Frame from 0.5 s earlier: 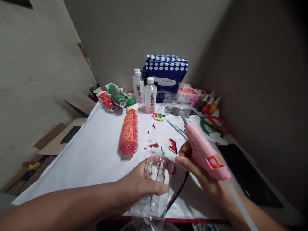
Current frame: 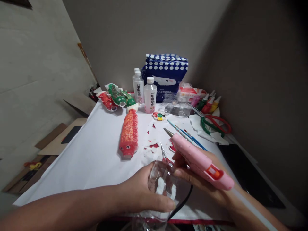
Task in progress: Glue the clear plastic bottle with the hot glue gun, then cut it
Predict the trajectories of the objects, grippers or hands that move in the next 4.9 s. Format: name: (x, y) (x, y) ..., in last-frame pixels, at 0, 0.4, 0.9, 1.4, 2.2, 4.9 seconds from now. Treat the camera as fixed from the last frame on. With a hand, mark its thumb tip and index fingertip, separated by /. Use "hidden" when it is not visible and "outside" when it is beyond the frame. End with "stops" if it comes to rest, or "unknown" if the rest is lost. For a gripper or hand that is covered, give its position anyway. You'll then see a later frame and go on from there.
clear plastic bottle: (156, 196) (156, 183) (144, 150) (143, 149) (154, 160) (157, 165)
pink hot glue gun: (198, 160) (213, 145) (200, 164) (197, 166) (194, 169) (196, 180)
left hand: (177, 204)/(175, 174) (157, 157)/(166, 163) (164, 173)/(161, 154) (151, 163)/(158, 145) (155, 172)/(163, 147) (161, 181)/(167, 159)
right hand: (174, 170)/(177, 164) (187, 151)/(189, 145) (172, 167)/(177, 163) unknown

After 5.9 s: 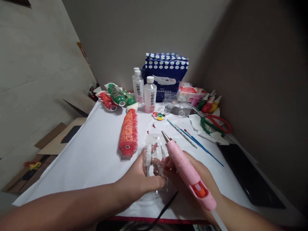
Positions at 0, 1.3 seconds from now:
pink hot glue gun: (188, 172) (190, 182)
right hand: (167, 167)/(173, 173) (174, 178)/(177, 181)

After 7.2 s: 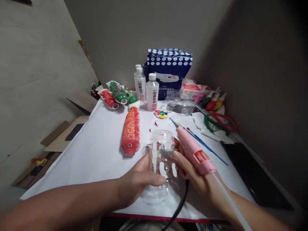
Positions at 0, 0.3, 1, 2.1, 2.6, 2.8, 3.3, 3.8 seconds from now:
clear plastic bottle: (163, 162) (161, 165) (160, 164) (158, 159) stops
pink hot glue gun: (193, 150) (199, 180) (193, 184) (196, 183) (195, 182) (195, 178) (199, 163) (201, 188)
left hand: (167, 184)/(175, 150) (171, 184)/(165, 151) (176, 182)/(166, 153) (171, 166)/(163, 147) (165, 165)/(163, 145) (165, 167)/(160, 145) (161, 171)/(160, 147) (165, 167)/(160, 148)
right hand: (175, 154)/(174, 138) (175, 176)/(177, 174) (176, 172)/(170, 173) (178, 179)/(168, 166) (176, 177)/(167, 163) (177, 172)/(171, 171) (174, 167)/(171, 157) (175, 176)/(168, 175)

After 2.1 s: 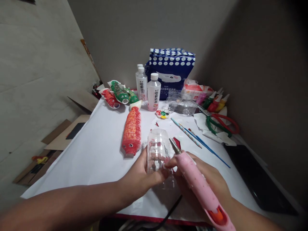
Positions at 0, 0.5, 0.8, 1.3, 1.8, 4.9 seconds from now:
clear plastic bottle: (159, 160) (159, 159) (159, 159) (158, 159) (159, 159) (152, 154)
pink hot glue gun: (199, 186) (198, 185) (198, 181) (202, 166) (204, 191) hidden
left hand: (173, 168)/(165, 148) (167, 167)/(164, 146) (166, 169)/(162, 146) (162, 172)/(162, 147) (167, 169)/(162, 149) (155, 165)/(156, 144)
right hand: (180, 182)/(170, 168) (178, 179)/(169, 165) (180, 174)/(173, 173) (176, 169)/(173, 159) (177, 178)/(170, 177) unknown

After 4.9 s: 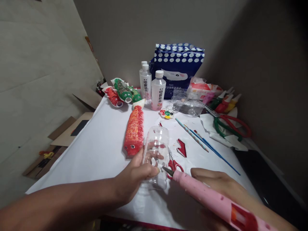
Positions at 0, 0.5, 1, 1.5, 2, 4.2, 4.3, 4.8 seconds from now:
clear plastic bottle: (156, 157) (164, 162) (167, 167) (167, 170) (163, 173) hidden hidden hidden
pink hot glue gun: hidden (214, 172) (206, 169) (199, 166) hidden (79, 146) (77, 149) (78, 157)
left hand: (159, 170)/(159, 147) (172, 178)/(171, 147) (178, 192)/(175, 153) (182, 196)/(179, 159) (174, 191)/(171, 167) unknown

